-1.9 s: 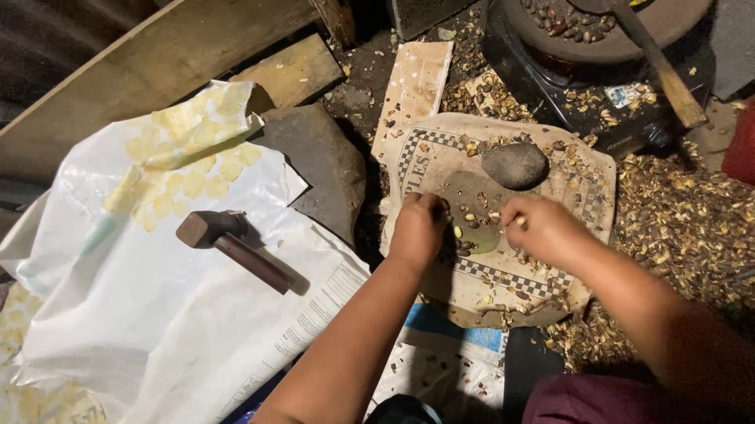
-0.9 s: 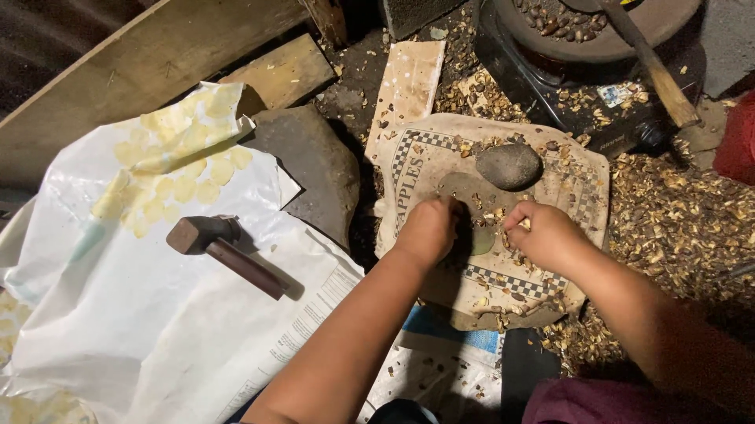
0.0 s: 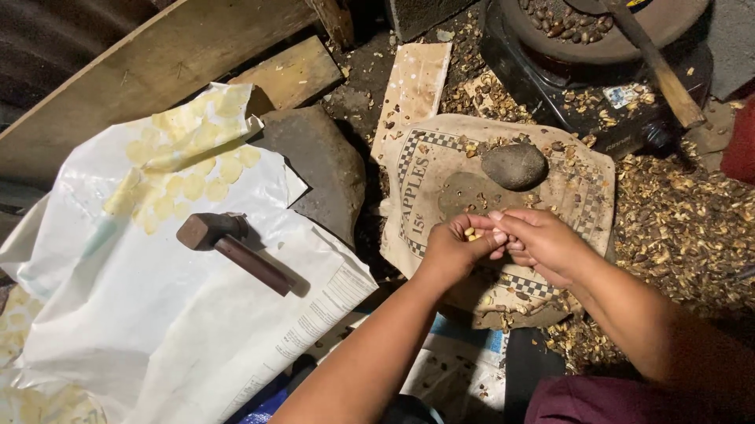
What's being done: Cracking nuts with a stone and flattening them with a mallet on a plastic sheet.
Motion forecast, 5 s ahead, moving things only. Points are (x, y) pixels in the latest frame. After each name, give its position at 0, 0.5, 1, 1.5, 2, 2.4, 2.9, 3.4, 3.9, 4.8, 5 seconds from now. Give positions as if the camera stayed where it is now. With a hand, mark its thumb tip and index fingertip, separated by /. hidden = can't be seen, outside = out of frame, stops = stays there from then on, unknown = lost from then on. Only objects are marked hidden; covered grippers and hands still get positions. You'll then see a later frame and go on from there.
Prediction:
brown mallet: (229, 246) (229, 246) (229, 246) (229, 246) (229, 246) (229, 246) (241, 252) (80, 227) (22, 229) (57, 252) (33, 264)
handful of pale yellow nut kernels: (472, 234) (450, 231) (430, 227) (345, 218) (420, 207) (102, 235) hidden hidden hidden hidden hidden
left hand: (501, 239)/(493, 228) (396, 189)/(408, 194) (413, 204)/(431, 191) (334, 181)/(347, 160) (415, 189)/(425, 180) (73, 217)/(93, 214) (190, 240)/(189, 239) (209, 235)/(203, 232) (208, 238)/(209, 235) (195, 265)/(191, 262) (202, 268)/(189, 260)
right hand: (500, 218)/(498, 232) (464, 232)/(455, 222) (453, 247)/(445, 231) (457, 230)/(461, 225) (445, 213)/(438, 182) (269, 261)/(280, 219) (266, 260)/(276, 227) (137, 224)/(148, 229) (77, 222)/(98, 209) (104, 250)/(129, 234) (99, 255)/(103, 254)

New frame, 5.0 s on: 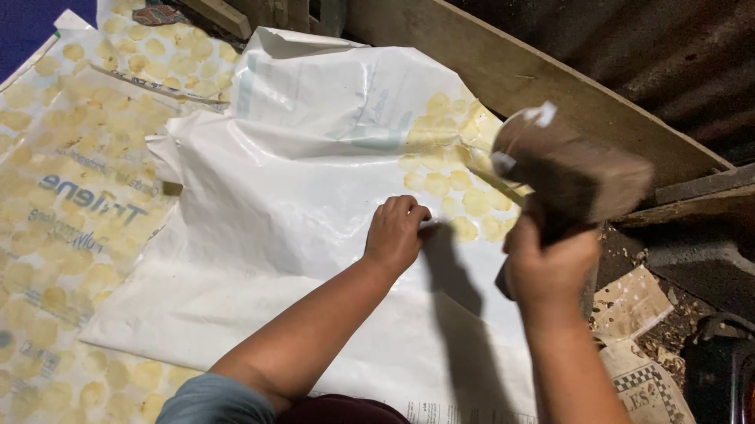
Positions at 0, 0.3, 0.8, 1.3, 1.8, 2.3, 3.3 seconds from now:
brown mallet: (559, 200) (472, 222) (468, 224) (553, 185) (466, 202) (448, 208) (419, 191)
left hand: (418, 231)/(424, 218) (403, 224)/(416, 214) (418, 218)/(419, 213) (418, 206)/(425, 202) (390, 222)/(402, 210) (400, 204)/(399, 189) (370, 205)/(374, 192)
right hand: (524, 214)/(526, 217) (458, 231)/(479, 241) (457, 238)/(479, 242) (532, 196)/(549, 194) (450, 217)/(474, 224) (439, 224)/(462, 223) (414, 210)/(436, 207)

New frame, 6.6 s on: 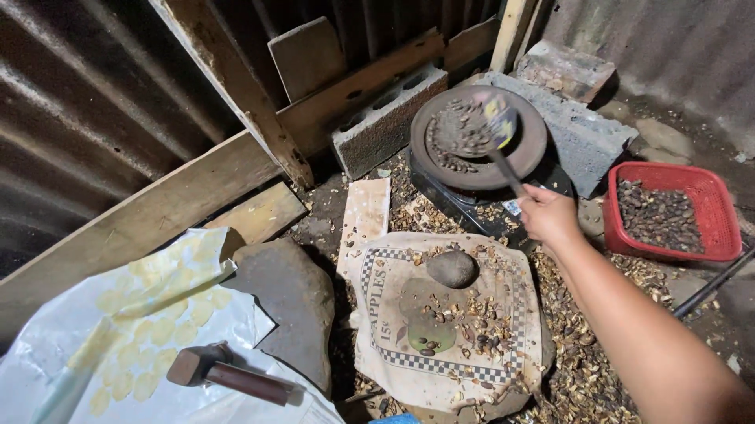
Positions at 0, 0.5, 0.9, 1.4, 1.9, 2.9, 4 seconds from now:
round grey stone: (452, 269) (452, 269) (452, 269) (452, 269) (452, 269) (421, 271) (436, 314)
slotted spatula with wooden handle: (495, 153) (516, 133) (499, 136) (477, 170) stops
right hand: (526, 202)/(528, 185) (548, 198)/(548, 176) (550, 200)/(550, 180) (550, 228)/(571, 227) (532, 230)/(538, 229) (433, 279)/(435, 257) (460, 329)/(459, 300)

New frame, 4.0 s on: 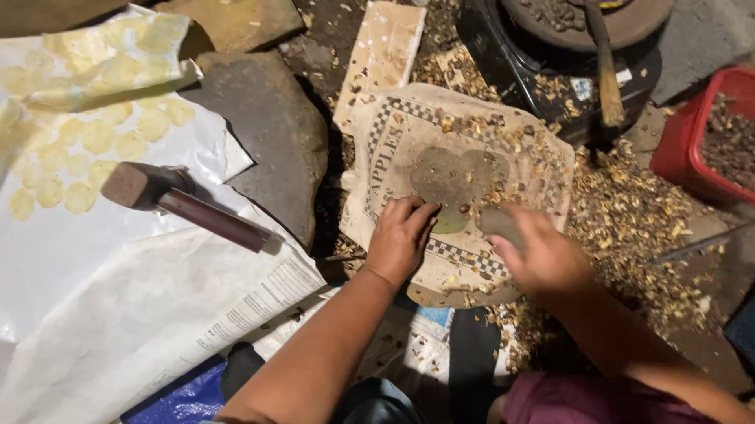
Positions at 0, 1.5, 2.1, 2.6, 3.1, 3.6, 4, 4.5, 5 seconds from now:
round grey stone: (505, 227) (482, 199) (473, 202) (465, 197) (426, 200) (448, 192) (444, 218) (493, 156) (493, 156)
left hand: (436, 217)/(438, 204) (436, 209)/(432, 202) (419, 213)/(428, 191) (454, 237)/(412, 185) (444, 234)/(393, 181) (452, 246)/(403, 189) (431, 234)/(406, 191) (421, 226)/(416, 219) (404, 214)/(406, 213)
right hand: (496, 239)/(506, 206) (470, 212)/(482, 184) (465, 215)/(465, 181) (462, 208)/(463, 179) (423, 212)/(423, 175) (442, 208)/(448, 178) (437, 233)/(436, 201) (530, 187)/(525, 178) (504, 245)/(502, 233)

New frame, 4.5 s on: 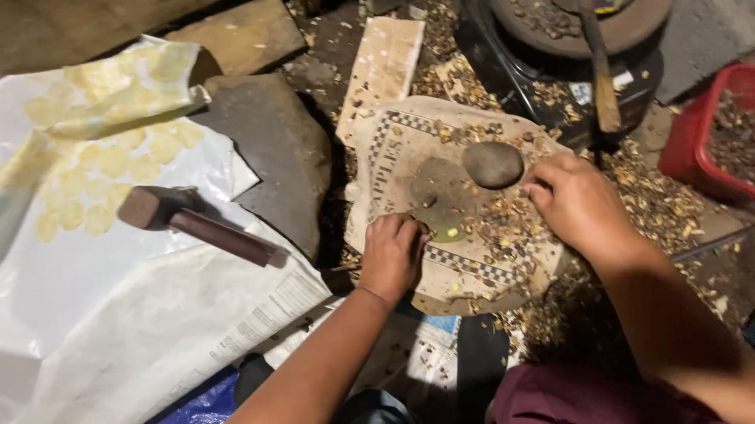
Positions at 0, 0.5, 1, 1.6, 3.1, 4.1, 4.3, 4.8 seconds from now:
round grey stone: (492, 164) (492, 164) (492, 164) (492, 164) (492, 164) (443, 212) (493, 189) (478, 198)
left hand: (425, 238)/(420, 231) (409, 227)/(410, 225) (404, 242)/(418, 245) (407, 259)/(413, 241) (451, 244)/(446, 234) (424, 236)/(416, 221) (386, 228)/(389, 219) (381, 226)/(395, 220)
right hand: (530, 196)/(524, 187) (510, 253)/(508, 241) (449, 249)/(448, 245) (445, 235)/(439, 225) (461, 223)/(460, 248) (433, 225)/(455, 209) (473, 205)/(475, 170) (437, 236)/(435, 229)

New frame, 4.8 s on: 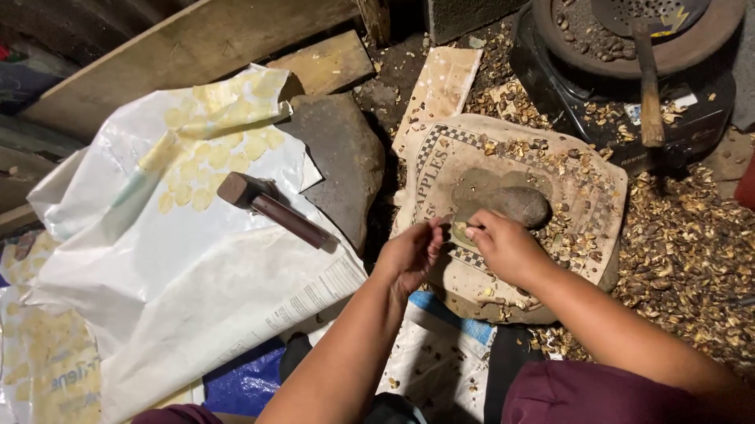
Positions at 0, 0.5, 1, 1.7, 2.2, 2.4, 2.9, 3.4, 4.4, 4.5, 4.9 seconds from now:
brown mallet: (267, 205) (267, 205) (267, 205) (267, 205) (262, 193) (292, 196) (250, 157) (178, 85) (257, 138) (261, 163) (109, 96)
few pale yellow nut kernels: hidden (461, 240) (456, 245) (219, 132) hidden hidden hidden (277, 165) (251, 174) (248, 175) (237, 179)
left hand: (423, 222)/(436, 218) (451, 234)/(456, 232) (440, 226)/(464, 217) (201, 120)/(220, 104) (229, 188)/(234, 179) (253, 182)/(255, 184) (261, 170)/(259, 165) (277, 165)/(273, 164) (230, 210)/(227, 198) (231, 207)/(230, 194) (244, 185)/(218, 160)
right hand: (473, 235)/(472, 228) (496, 238)/(484, 229) (482, 238)/(474, 218) (500, 122)/(486, 115) (275, 213)/(288, 200) (294, 209)/(312, 202) (252, 164)/(286, 152) (188, 96)/(206, 99) (253, 156)/(291, 144) (255, 173)/(293, 159) (143, 112)/(158, 129)

